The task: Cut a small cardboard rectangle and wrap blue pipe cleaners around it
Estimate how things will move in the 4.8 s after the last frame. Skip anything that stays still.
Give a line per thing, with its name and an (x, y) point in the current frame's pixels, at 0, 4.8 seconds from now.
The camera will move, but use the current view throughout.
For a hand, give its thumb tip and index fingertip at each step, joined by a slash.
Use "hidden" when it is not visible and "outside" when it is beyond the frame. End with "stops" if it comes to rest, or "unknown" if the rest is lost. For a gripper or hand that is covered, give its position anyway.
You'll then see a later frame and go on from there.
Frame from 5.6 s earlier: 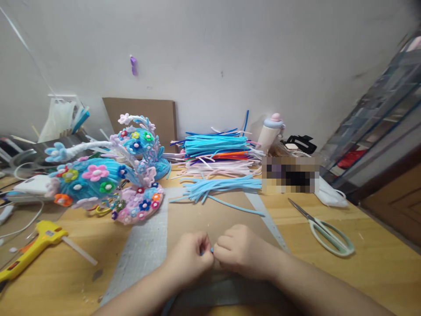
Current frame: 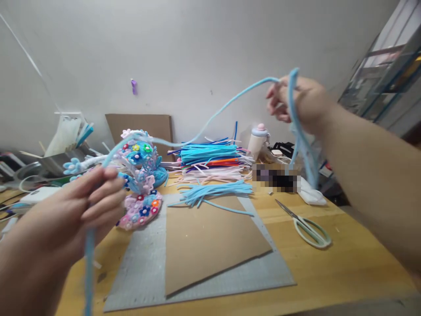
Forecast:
long light-blue pipe cleaner strand: (197, 136) (211, 160)
right hand: (275, 88)/(268, 102) (232, 205)/(229, 207)

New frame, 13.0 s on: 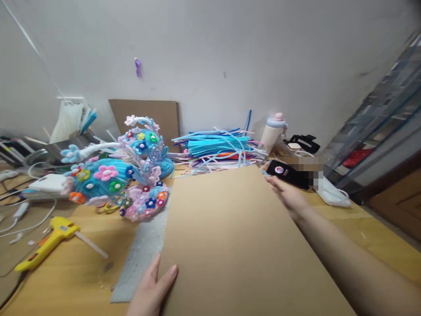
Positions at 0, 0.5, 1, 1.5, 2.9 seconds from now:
brown cardboard sheet: (234, 241) (233, 265) (208, 241) (220, 240) (211, 231)
left hand: (177, 261)/(173, 245) (140, 289)/(140, 261) (144, 230)/(127, 208) (151, 217)/(127, 199) (160, 293)/(167, 271)
right hand: (276, 179)/(259, 178) (280, 255)/(277, 223) (243, 231)/(250, 204) (253, 229)/(258, 207) (248, 243)/(246, 225)

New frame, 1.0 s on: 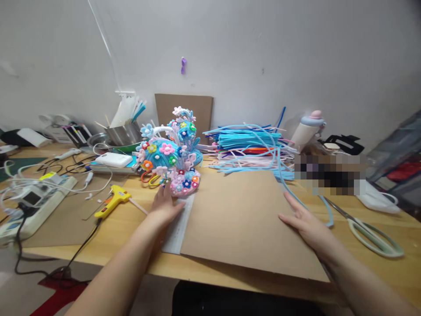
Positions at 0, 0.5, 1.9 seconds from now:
brown cardboard sheet: (240, 218) (250, 220) (244, 209)
left hand: (183, 202)/(169, 182) (188, 192)/(169, 175) (202, 248)/(207, 234)
right hand: (279, 210)/(283, 191) (289, 210)/(291, 195) (280, 226)/(277, 211)

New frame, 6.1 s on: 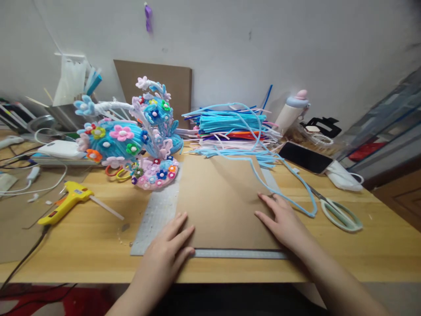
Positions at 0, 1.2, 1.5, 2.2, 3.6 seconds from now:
left hand: (189, 247)/(194, 227) (172, 248)/(180, 235) (164, 256)/(175, 236) (166, 284)/(173, 263) (161, 288)/(165, 273)
right hand: (258, 210)/(259, 195) (262, 213)/(262, 201) (259, 214)/(260, 202) (257, 214)/(260, 202) (263, 214)/(265, 202)

